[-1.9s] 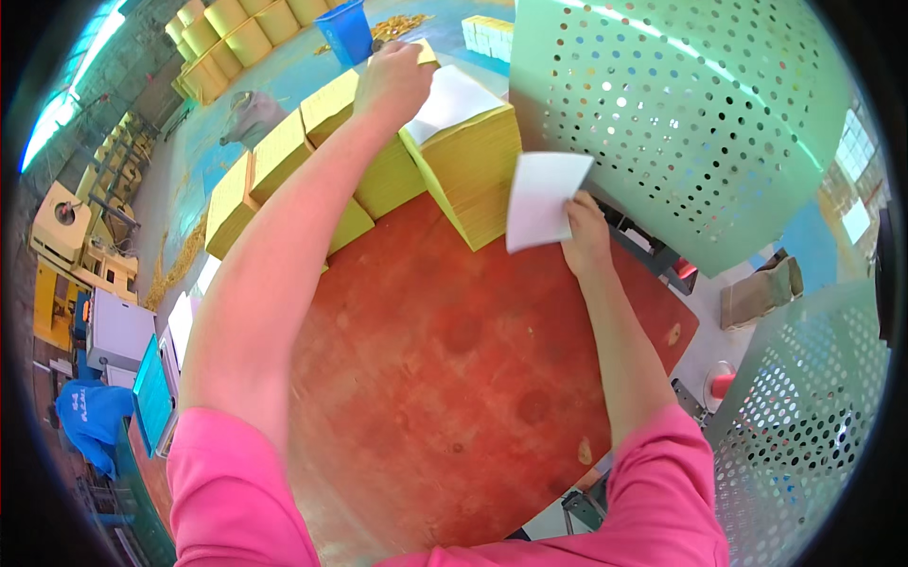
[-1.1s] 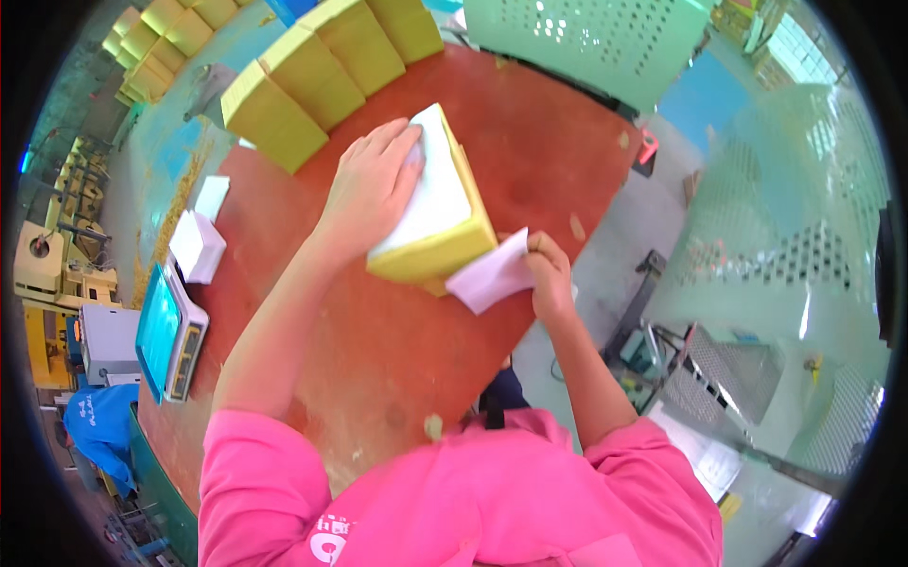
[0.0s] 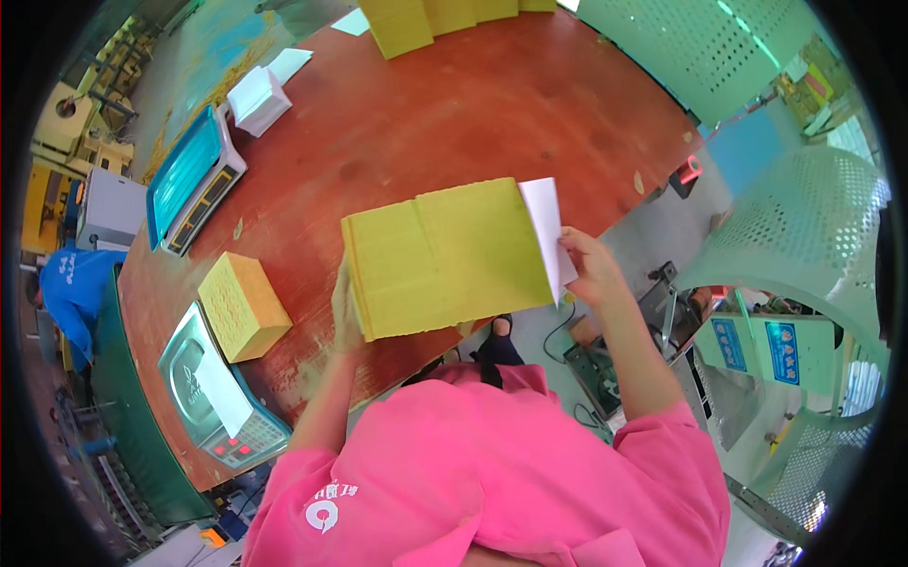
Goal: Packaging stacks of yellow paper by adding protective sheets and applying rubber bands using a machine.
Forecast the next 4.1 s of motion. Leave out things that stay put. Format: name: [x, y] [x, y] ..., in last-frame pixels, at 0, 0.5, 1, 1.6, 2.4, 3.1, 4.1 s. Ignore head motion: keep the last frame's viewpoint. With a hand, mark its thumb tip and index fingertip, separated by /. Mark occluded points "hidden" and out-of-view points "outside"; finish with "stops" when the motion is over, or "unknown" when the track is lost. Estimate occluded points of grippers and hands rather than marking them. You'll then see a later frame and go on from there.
stack of yellow paper: [447, 258] [439, 266] [445, 263] [447, 263] [455, 280] [653, 447] [706, 455]
white protective sheet: [546, 238] [524, 253] [535, 246] hidden hidden hidden hidden
left hand: [360, 277]/[358, 247] [333, 279]/[357, 262] [340, 276]/[358, 258] [350, 270]/[365, 253] [377, 272]/[392, 274] [628, 409]/[632, 401] [690, 441]/[698, 430]
right hand: [563, 239]/[552, 233] [537, 260]/[527, 238] [542, 243]/[528, 238] [537, 236]/[526, 230] [545, 272]/[541, 263] [673, 490]/[679, 473] [715, 512]/[722, 509]

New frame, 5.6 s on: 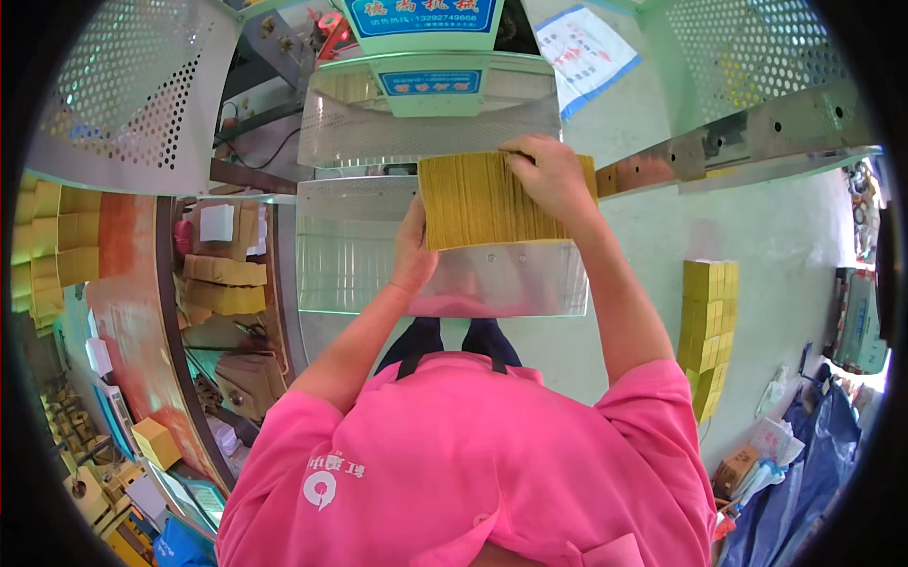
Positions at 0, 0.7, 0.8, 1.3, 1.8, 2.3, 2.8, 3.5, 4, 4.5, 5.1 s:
stack of yellow paper: [499, 201] [494, 199] [501, 201] [489, 198] [459, 235] [462, 234] [458, 200] [467, 156] [466, 155] [476, 154] [488, 151]
left hand: [441, 219]/[435, 188] [435, 217]/[436, 197] [431, 218]/[432, 200] [404, 209]/[412, 196] [383, 214]/[392, 226] [385, 211]/[395, 198] [383, 195]/[404, 180] [405, 158]/[403, 138] [411, 159]/[409, 138] [425, 156]/[428, 144] [437, 151]/[439, 146]
right hand: [513, 158]/[508, 152] [589, 216]/[583, 197] [618, 245]/[616, 226] [568, 245]/[564, 215] [531, 258]/[535, 239] [548, 234]/[541, 218] [539, 190]/[528, 165] [543, 164]/[535, 139] [539, 165]/[531, 140] [549, 162]/[536, 140] [550, 164]/[534, 151]

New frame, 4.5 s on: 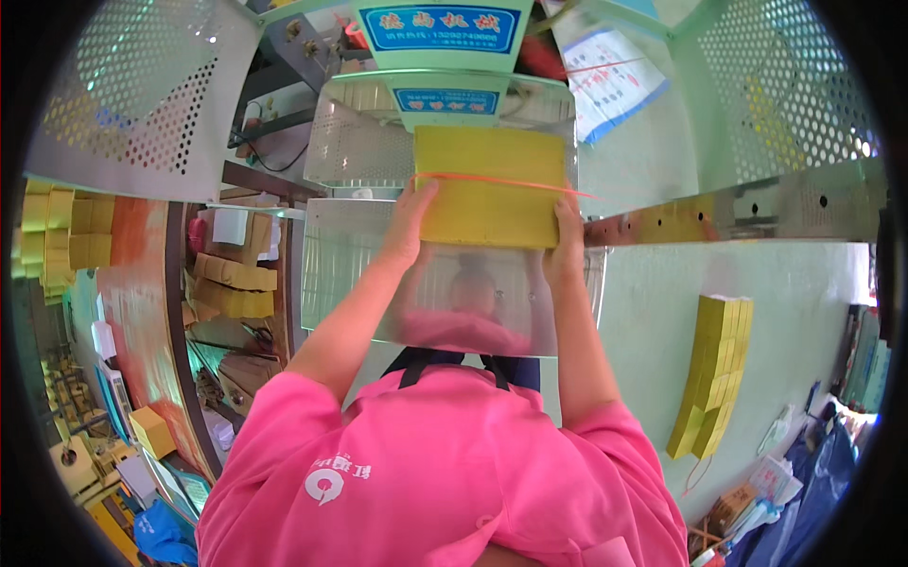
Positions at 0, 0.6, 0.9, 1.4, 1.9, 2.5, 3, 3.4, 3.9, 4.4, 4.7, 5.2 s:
stack of yellow paper: [490, 186] [507, 181] [502, 187] [434, 266] [434, 267] [541, 393] [661, 478] [706, 474] [716, 460] [705, 427] stops
left hand: [436, 185]/[441, 170] [449, 180]/[453, 172] [442, 185]/[445, 172] [361, 278]/[355, 263] [335, 245]/[348, 243] [516, 338]/[520, 332] [689, 441]/[682, 442] [727, 436]/[718, 436] [728, 434]/[718, 438] [714, 414]/[704, 410] [697, 415]/[688, 409] [699, 415]/[693, 409]
right hand: [565, 199]/[554, 173] [567, 200]/[551, 184] [561, 203]/[550, 182] [531, 284]/[522, 278] [514, 262]/[512, 255] [578, 388]/[575, 373] [651, 478]/[648, 468] [690, 484]/[687, 476] [700, 473]/[696, 466] [689, 439]/[685, 434] [679, 438]/[671, 436] [682, 444]/[672, 443]

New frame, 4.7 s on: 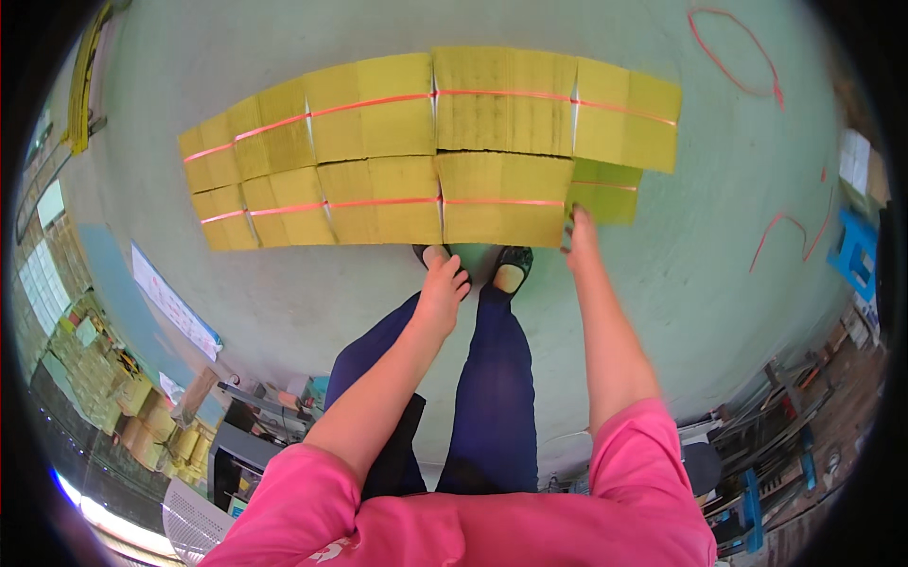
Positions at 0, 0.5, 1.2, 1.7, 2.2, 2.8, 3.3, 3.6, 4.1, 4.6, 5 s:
left hand: [459, 253]/[456, 248] [455, 256]/[452, 245] [482, 202]/[463, 166] [412, 327]/[397, 304] [427, 433]/[420, 406] [536, 493]/[542, 483] [462, 533]/[466, 523] [453, 547]/[455, 538] outside stops
right hand: [580, 204]/[573, 207] [573, 245]/[576, 242] [497, 431]/[500, 406] [502, 398]/[502, 375] [528, 393]/[519, 375] [431, 428]/[424, 420] [399, 498]/[402, 492] [381, 511]/[382, 506] [405, 554]/[409, 552] [420, 565]/[423, 564] outside

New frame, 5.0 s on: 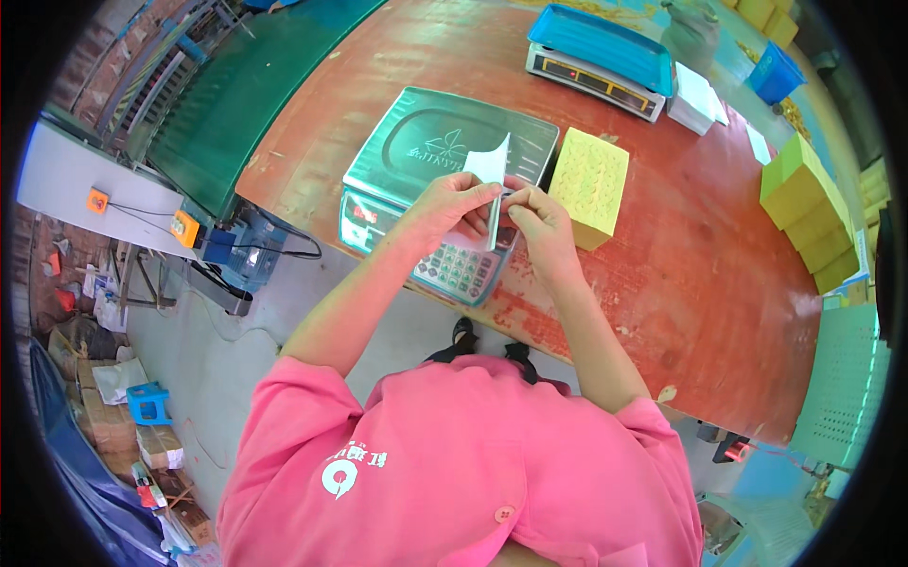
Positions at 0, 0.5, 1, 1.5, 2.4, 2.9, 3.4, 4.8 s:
white protective sheet: hidden hidden hidden hidden [485, 197] [490, 186] [592, 289] [797, 146]
white protective sheet: hidden hidden hidden hidden [514, 206] [518, 202] [684, 251] [761, 320]
left hand: [498, 184]/[490, 202] [496, 187]/[493, 201] [487, 191]/[486, 187] [500, 190]/[492, 192] [487, 195]/[487, 200] [473, 195]/[479, 185] [576, 255]/[602, 215] [790, 134]/[789, 130]
right hand: [513, 211]/[504, 210] [518, 213]/[508, 212] [514, 215]/[510, 210] [512, 213]/[508, 210] [539, 207]/[540, 194] [511, 205]/[518, 208] [706, 276]/[701, 285] [766, 338]/[770, 339]

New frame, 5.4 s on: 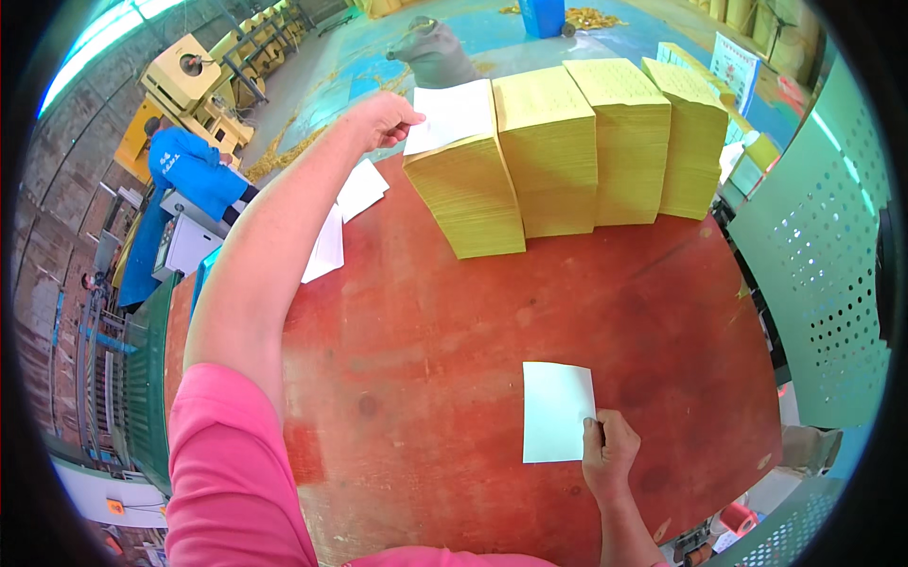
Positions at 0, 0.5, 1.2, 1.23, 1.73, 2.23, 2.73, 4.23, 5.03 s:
stack of yellow paper: [465, 177] [466, 179] [443, 450] [436, 478] outside [347, 547] [391, 493] [378, 518] [379, 519]
white protective sheet: [450, 116] [459, 113] [418, 415] [412, 447] outside [306, 509] hidden hidden hidden
white protective sheet: [558, 412] [560, 414] [620, 415] [606, 446] outside outside [478, 525] [461, 527] [459, 515]
left hand: [427, 120]/[413, 121] [477, 83]/[469, 86] [479, 358]/[466, 352] [474, 395]/[462, 384] outside [312, 516]/[321, 483] [303, 474]/[324, 458] [298, 487]/[318, 471] [301, 494]/[316, 470]
right hand: [591, 423]/[594, 425] [593, 427]/[596, 428] [626, 443]/[620, 441] [614, 464]/[607, 461] outside outside [492, 537]/[477, 522] [456, 544]/[484, 511] [461, 542]/[446, 515]

